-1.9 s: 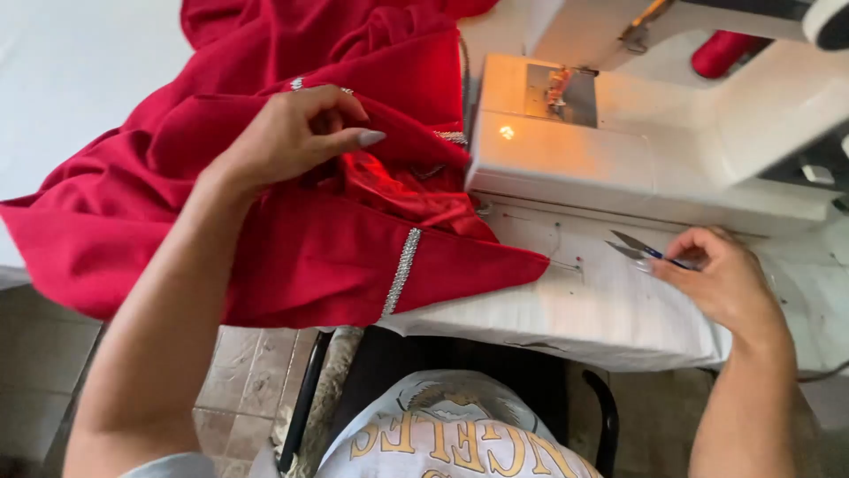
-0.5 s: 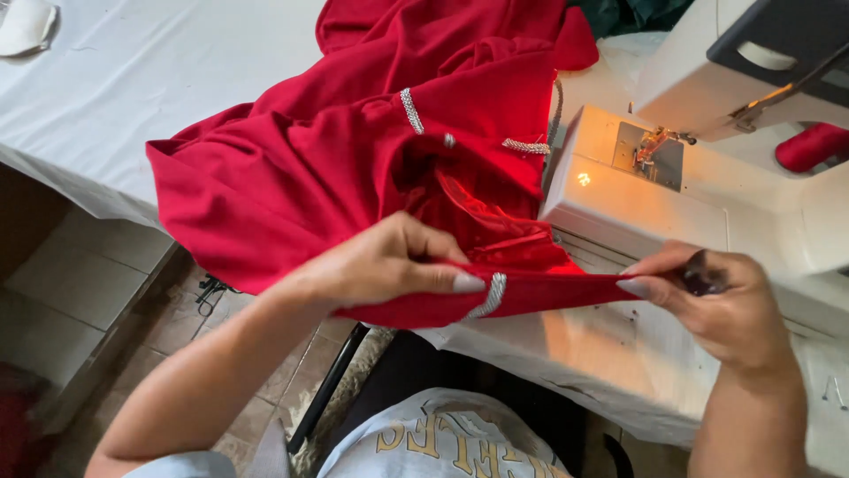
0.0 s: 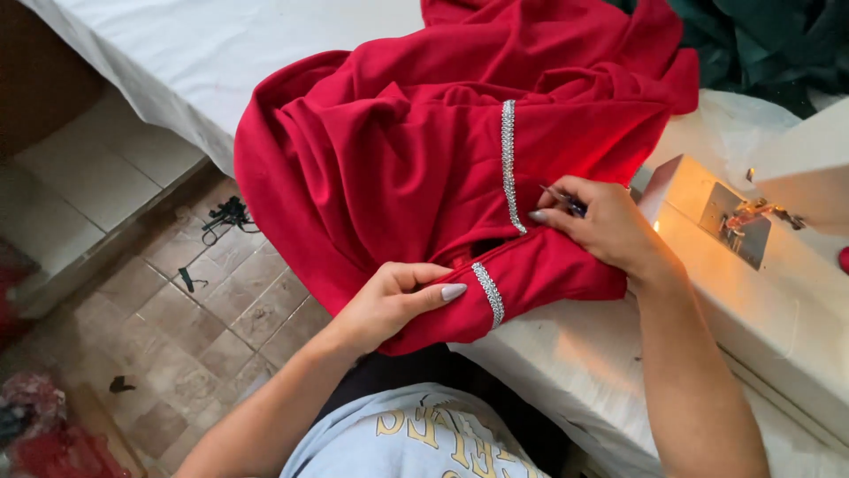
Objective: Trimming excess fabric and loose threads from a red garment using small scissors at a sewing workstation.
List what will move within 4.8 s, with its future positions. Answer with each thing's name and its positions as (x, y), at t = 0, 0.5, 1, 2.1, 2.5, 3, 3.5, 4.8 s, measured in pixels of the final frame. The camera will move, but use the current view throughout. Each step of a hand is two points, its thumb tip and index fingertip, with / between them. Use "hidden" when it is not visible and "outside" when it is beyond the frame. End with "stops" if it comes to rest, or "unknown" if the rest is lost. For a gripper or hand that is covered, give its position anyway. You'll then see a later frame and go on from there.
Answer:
red dress with silver trim: (458, 166) (446, 175) (446, 176) (444, 161) (459, 155) (469, 156) (480, 146) (481, 163)
blue-handled thread snips: (566, 202) (691, 230) (506, 299) (631, 319) (633, 311) (635, 303) (635, 283) (625, 414)
left hand: (467, 295)/(479, 284) (449, 276)/(467, 281) (431, 273)/(449, 270) (414, 277)/(413, 266) (465, 190)/(452, 194) (471, 197)/(481, 196) (459, 175)/(467, 174) (556, 297)/(563, 319)
right hand: (539, 218)/(538, 203) (630, 217)/(631, 214) (488, 273)/(487, 306) (605, 306)/(631, 325) (597, 297)/(604, 304) (632, 267)/(611, 284) (638, 250)/(614, 270) (636, 388)/(615, 400)

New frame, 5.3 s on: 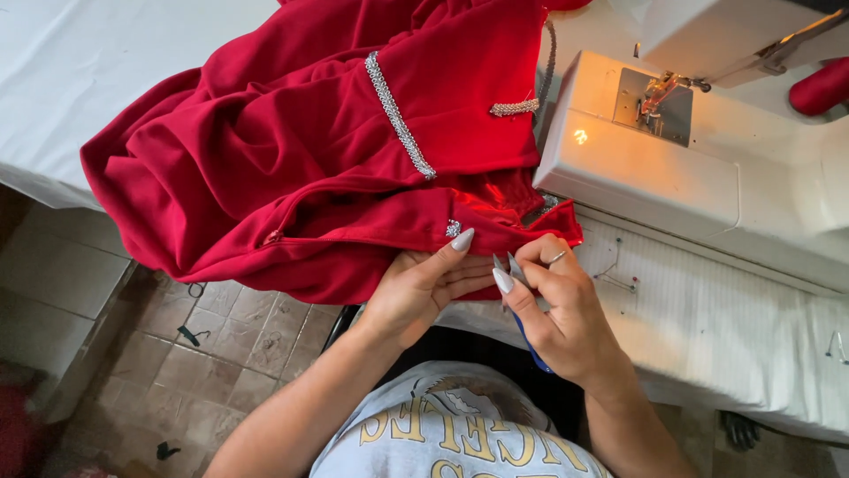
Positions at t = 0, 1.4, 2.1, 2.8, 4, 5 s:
blue-handled thread snips: (524, 303) (515, 289) (516, 285) (507, 275) (526, 274) (468, 279)
left hand: (469, 239)/(488, 247) (466, 240)/(488, 245) (467, 239)/(488, 244) (463, 234)/(484, 240) (400, 229)/(439, 251) (392, 240)/(434, 248)
right hand: (503, 279)/(514, 307) (492, 273)/(528, 306) (491, 271)/(530, 304) (487, 262)/(514, 293) (507, 270)/(515, 291) (446, 272)/(464, 289)

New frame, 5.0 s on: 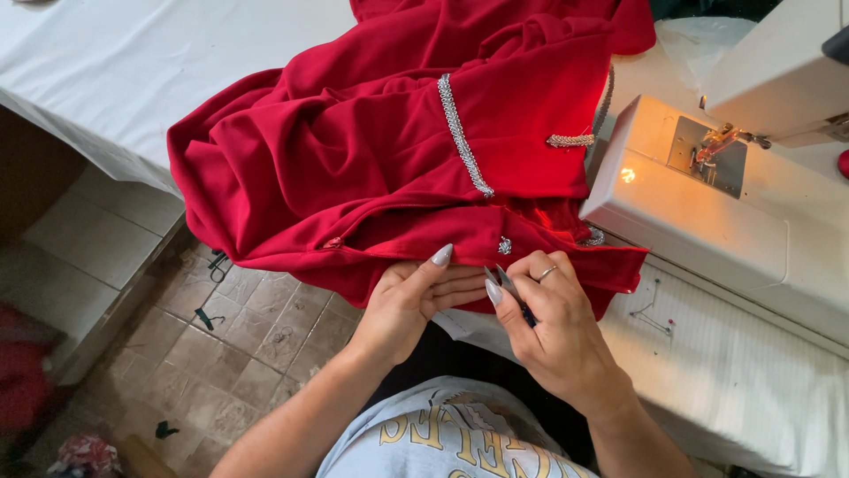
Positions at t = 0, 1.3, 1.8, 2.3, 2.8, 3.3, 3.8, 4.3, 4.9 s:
blue-handled thread snips: (515, 299) (504, 292) (502, 288) (500, 293) (499, 293) (494, 289) (494, 288) (534, 291) (517, 294)
left hand: (447, 252)/(483, 265) (449, 257)/(475, 275) (456, 257)/(478, 268) (449, 252)/(473, 268) (450, 254)/(471, 273) (450, 257)/(474, 269) (450, 257)/(477, 264) (447, 249)/(474, 261) (466, 259)/(482, 265)
right hand: (495, 289)/(508, 309) (485, 285)/(503, 299) (484, 280)/(504, 295) (480, 285)/(499, 301) (479, 285)/(501, 300) (473, 281)/(497, 295) (473, 278)/(493, 287) (510, 273)/(529, 312) (498, 285)/(515, 309)

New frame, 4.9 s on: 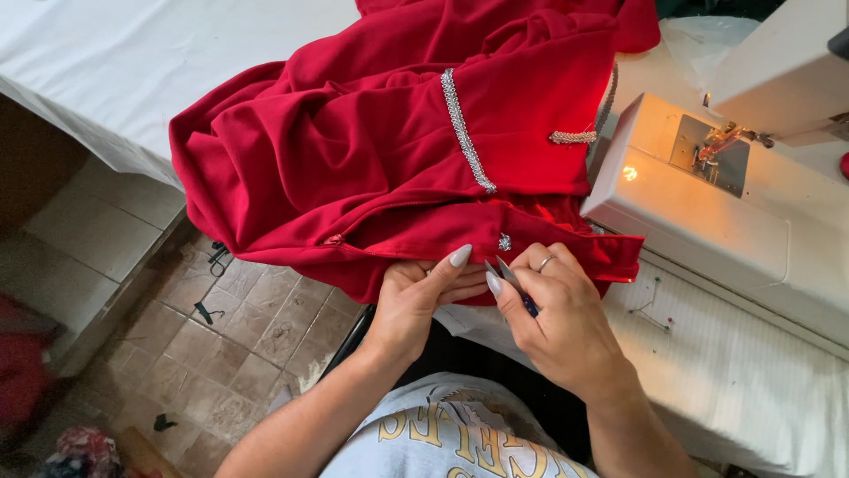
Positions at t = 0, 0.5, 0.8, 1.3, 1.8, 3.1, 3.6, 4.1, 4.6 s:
blue-handled thread snips: (517, 289) (513, 287) (513, 285) (511, 284) (551, 289) (539, 300) (538, 297) (526, 292) (520, 280)
left hand: (468, 254)/(483, 260) (466, 255)/(482, 261) (465, 256)/(482, 261) (466, 254)/(482, 260) (477, 256)/(500, 264) (490, 259)/(510, 275) (490, 260)/(507, 277) (484, 256)/(505, 264) (491, 250)/(504, 264)
right hand: (498, 280)/(516, 304) (493, 278)/(515, 306) (492, 276)/(513, 301) (491, 273)/(505, 289) (531, 278)/(540, 301) (522, 291)/(537, 318) (520, 290)/(537, 313) (511, 279)/(523, 284) (505, 270)/(527, 294)

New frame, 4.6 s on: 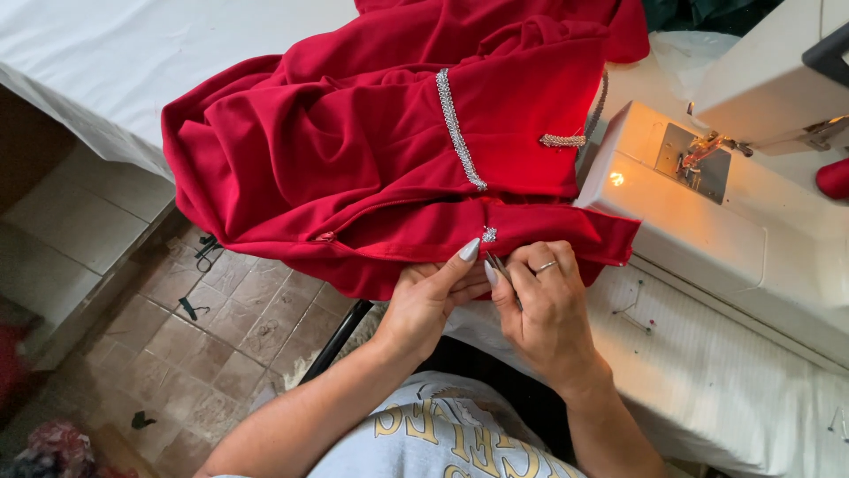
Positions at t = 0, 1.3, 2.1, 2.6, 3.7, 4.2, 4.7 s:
blue-handled thread snips: (505, 278) (535, 279) (559, 301) (544, 293) (539, 287) (530, 281) (525, 281)
left hand: (478, 247)/(491, 262) (477, 244)/(495, 258) (499, 248)/(517, 262) (497, 249)/(514, 257) (502, 247)/(509, 262) stops
right hand: (491, 267)/(512, 291) (519, 254)/(519, 291) (538, 291)/(548, 324) (521, 281)/(535, 307) (515, 274)/(541, 313) (510, 269)/(536, 303) (504, 269)/(532, 300)

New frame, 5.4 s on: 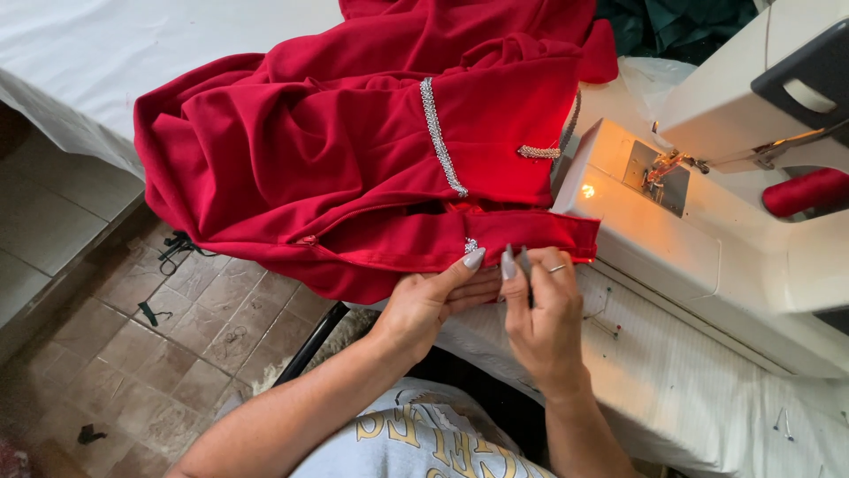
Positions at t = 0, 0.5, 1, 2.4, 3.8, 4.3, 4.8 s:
red dress with silver trim: (379, 159) (378, 159) (384, 155) (392, 146) (408, 153) (412, 160) (416, 162)
blue-handled thread snips: (524, 276) (616, 281) (614, 293) (571, 273) (535, 222) (596, 292) (581, 314)
left hand: (491, 250)/(500, 268) (474, 248)/(493, 266) (474, 256)/(489, 283) (478, 238)/(476, 232) (531, 305)/(517, 312) (529, 333)/(511, 314) (534, 338)/(512, 315)
right hand: (511, 263)/(518, 296) (634, 243)/(592, 266) (565, 277)/(574, 282) (528, 272)/(539, 269) (505, 242)/(508, 221) (565, 290)/(570, 291) (539, 311)/(547, 307)

